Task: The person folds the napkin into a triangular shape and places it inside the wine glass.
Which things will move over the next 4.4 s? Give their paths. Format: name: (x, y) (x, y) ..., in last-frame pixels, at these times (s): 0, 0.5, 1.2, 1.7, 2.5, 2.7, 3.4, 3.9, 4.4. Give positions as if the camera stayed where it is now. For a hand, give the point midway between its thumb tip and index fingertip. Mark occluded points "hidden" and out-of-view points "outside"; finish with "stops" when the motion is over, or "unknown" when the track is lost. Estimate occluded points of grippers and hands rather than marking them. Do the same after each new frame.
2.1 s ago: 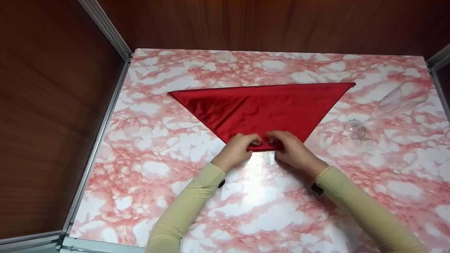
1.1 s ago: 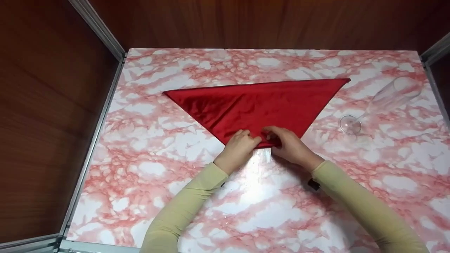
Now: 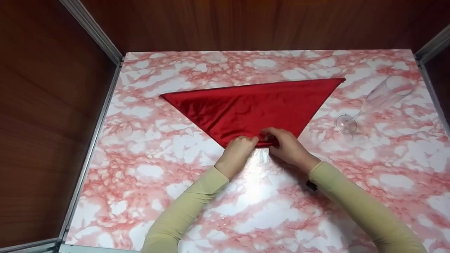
left hand: (254, 143) (256, 139) (256, 136) (259, 136) (253, 129) (253, 129) (262, 132) (261, 130) (260, 126)
right hand: (269, 138) (271, 137) (274, 136) (275, 135) (278, 129) (276, 132) (274, 127) (275, 125) (277, 123)

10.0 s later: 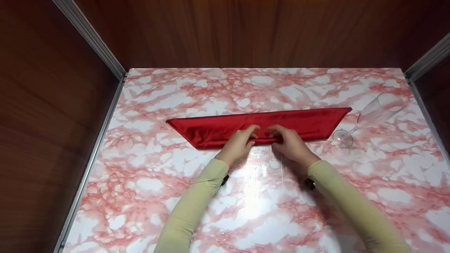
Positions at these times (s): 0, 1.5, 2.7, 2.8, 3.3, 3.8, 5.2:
red satin napkin: (262, 129) (260, 136) (259, 134) (260, 134) (260, 135) (258, 137) (257, 139)
left hand: (260, 133) (254, 135) (256, 139) (256, 139) (256, 142) (253, 142) (252, 135)

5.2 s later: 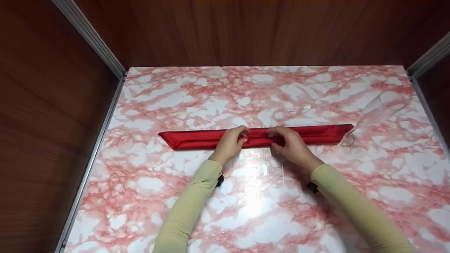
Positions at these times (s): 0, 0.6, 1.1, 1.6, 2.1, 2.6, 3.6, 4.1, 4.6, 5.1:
right hand: (272, 136) (272, 137) (272, 137) (271, 139) (271, 136) (273, 136) (274, 137) (267, 141) (265, 142) (268, 137)

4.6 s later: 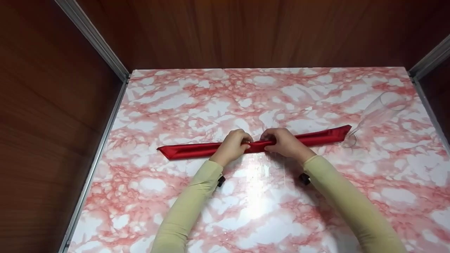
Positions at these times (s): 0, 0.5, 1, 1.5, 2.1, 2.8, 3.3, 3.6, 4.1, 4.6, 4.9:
red satin napkin: (257, 146) (259, 142) (262, 129) (263, 120) (255, 135) (260, 129) (262, 130) (263, 129) (263, 131) stops
left hand: (255, 142) (257, 142) (261, 125) (268, 114) (272, 109) (277, 97) (277, 91) (275, 90) (276, 89) (275, 93) (277, 107)
right hand: (266, 143) (269, 138) (275, 121) (280, 107) (284, 98) (285, 89) (284, 89) (283, 92) (281, 96) stops

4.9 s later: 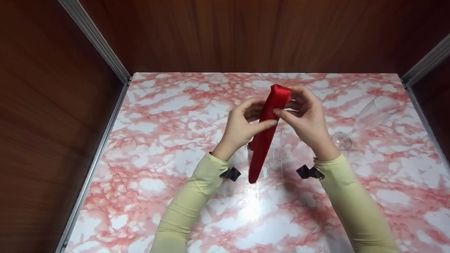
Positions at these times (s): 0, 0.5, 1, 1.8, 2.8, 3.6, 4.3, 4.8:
red satin napkin: (265, 131) (265, 137) (268, 137) (273, 129) (275, 124) (269, 126) (261, 130) (258, 126)
left hand: (276, 108) (274, 115) (276, 121) (268, 143) (261, 132) (259, 122) stops
right hand: (282, 99) (282, 101) (283, 99) (291, 96) (293, 96) (279, 118) (264, 155) (264, 159)

